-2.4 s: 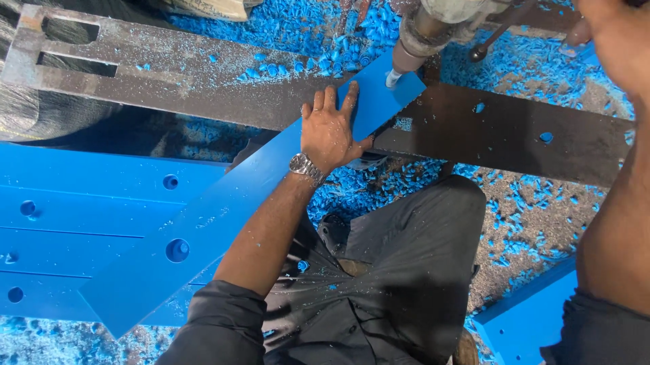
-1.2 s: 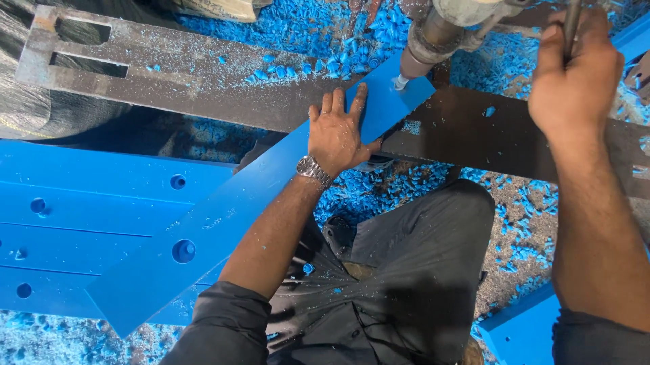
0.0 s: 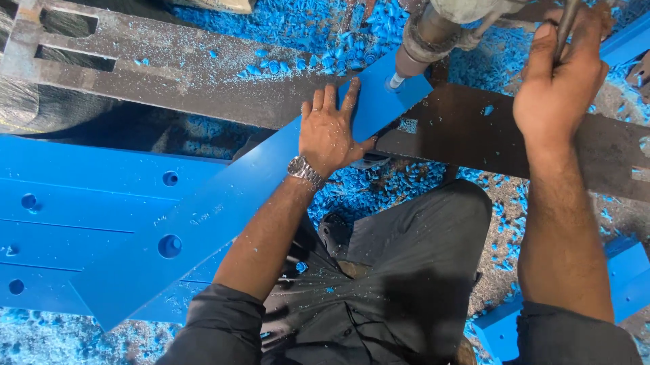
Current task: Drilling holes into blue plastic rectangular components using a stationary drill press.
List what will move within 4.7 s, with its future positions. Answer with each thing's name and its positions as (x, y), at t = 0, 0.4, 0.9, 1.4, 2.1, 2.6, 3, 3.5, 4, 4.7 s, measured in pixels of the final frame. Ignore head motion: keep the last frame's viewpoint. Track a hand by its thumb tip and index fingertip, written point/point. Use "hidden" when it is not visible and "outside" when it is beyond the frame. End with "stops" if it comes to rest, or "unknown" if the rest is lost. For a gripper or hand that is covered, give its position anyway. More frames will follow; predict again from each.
long blue plastic plate with two large counterbored holes: (252, 189) (253, 190) (251, 185) (252, 182) (241, 159) (246, 160) (240, 148) (242, 146) (245, 156) (240, 150)
drill press feed handle with metal spokes: (566, 28) (566, 33) (567, 37) (568, 40) (558, 36) (560, 35) (558, 35) (555, 33) (555, 41) (553, 38)
left hand: (373, 145)/(355, 78) (373, 147)/(338, 81) (371, 146)/(338, 82) (373, 143)/(341, 80) (367, 142)/(339, 76) stops
right hand: (545, 33)/(549, 22) (547, 32)/(549, 27) (545, 38)/(546, 37) (539, 40)/(526, 66) (534, 36)/(518, 66) (534, 34)/(516, 59) (530, 36)/(514, 58) (534, 32)/(516, 51) stops

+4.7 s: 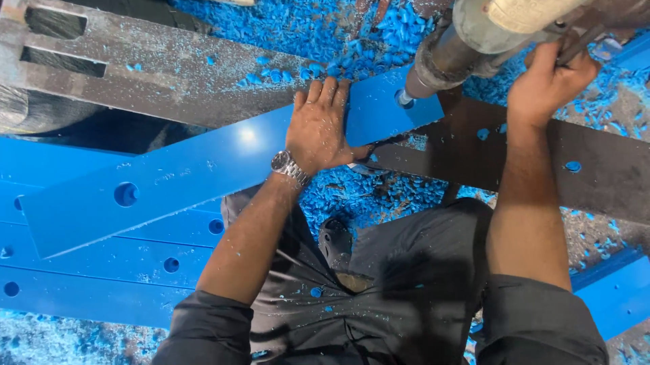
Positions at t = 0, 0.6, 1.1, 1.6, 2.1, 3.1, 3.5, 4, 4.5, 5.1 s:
long blue plastic plate with two large counterbored holes: (236, 161) (238, 158) (231, 141) (232, 134) (231, 147) (228, 145) (230, 148) (267, 145) (263, 145) (222, 240)
drill press feed handle with metal spokes: (579, 47) (581, 37) (572, 46) (580, 40) (578, 63) (566, 49) (567, 92) outside (599, 16) (563, 18)
left hand: (366, 155)/(341, 81) (365, 150)/(341, 79) (361, 147)/(346, 72) (360, 149)/(340, 73) (361, 153)/(342, 78) (362, 151)/(345, 75) (367, 147)/(351, 74) (371, 148)/(355, 75) (372, 146)/(353, 76) (354, 245)/(343, 171)
right hand: (557, 41)/(541, 60) (557, 26)/(539, 47) (559, 22)/(552, 26) (562, 29)/(575, 23) (562, 29)/(578, 19) (547, 44)/(574, 41) (548, 107)/(553, 107) outside outside (453, 197)/(434, 187)

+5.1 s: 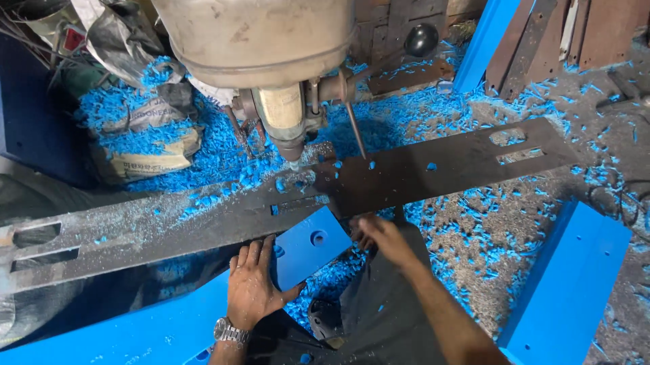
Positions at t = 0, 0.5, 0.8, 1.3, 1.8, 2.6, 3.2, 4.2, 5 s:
long blue plastic plate with two large counterbored holes: (188, 322) (212, 357) (233, 340) outside outside outside outside stops
long blue plastic plate with small pilot holes: (554, 282) hidden hidden hidden hidden hidden hidden (547, 267) (560, 258)
left hand: (301, 287)/(268, 235) (302, 344)/(261, 292) outside/(221, 350) outside outside outside outside (523, 302)/(518, 291) (510, 315)/(503, 305)
right hand: (365, 219)/(355, 220) (352, 250)/(346, 249) (352, 245)/(341, 241) (290, 304)/(286, 298) outside outside outside (481, 325)/(498, 334) (487, 309)/(531, 332)

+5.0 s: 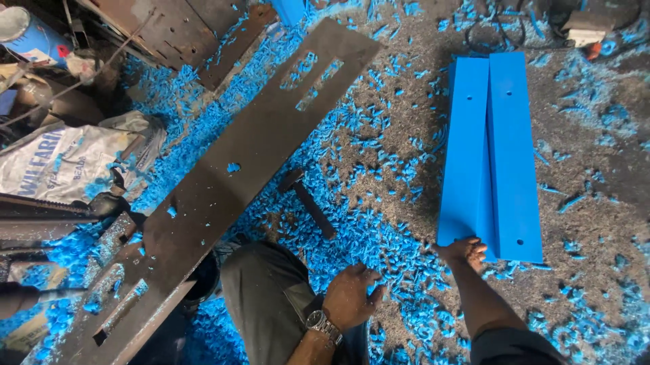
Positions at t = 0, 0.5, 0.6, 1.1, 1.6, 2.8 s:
long blue plastic plate with small pilot holes: (465, 152) (439, 224) (426, 235) (342, 295) outside outside
left hand: (385, 291)/(378, 280) (398, 342)/(386, 293) (382, 339)/(370, 299) outside outside outside
right hand: (431, 247)/(484, 240) (413, 290)/(403, 291) (397, 296)/(383, 299) (419, 240)/(398, 245) (352, 229)/(325, 215) (185, 283)/(200, 289)

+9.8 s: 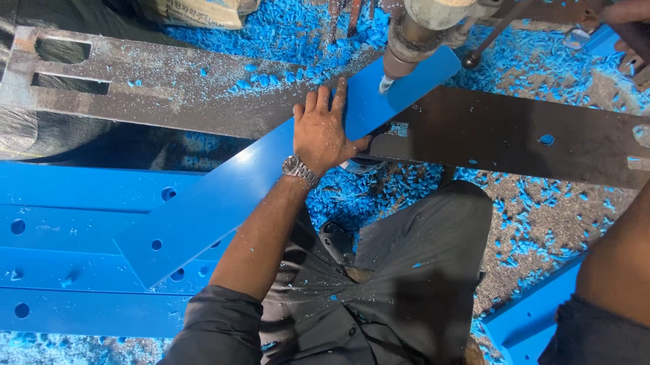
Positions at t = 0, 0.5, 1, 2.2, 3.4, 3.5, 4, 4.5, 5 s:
drill press feed handle with metal spokes: hidden (569, 29) (567, 24) (553, 25) (546, 42) (541, 39) stops
left hand: (365, 148)/(340, 79) (367, 146)/(339, 78) (371, 150)/(336, 82) (371, 149)/(334, 82) (369, 148)/(330, 86) (369, 148)/(330, 86) (366, 149)/(326, 88) (355, 153)/(314, 91) (352, 151)/(310, 90)

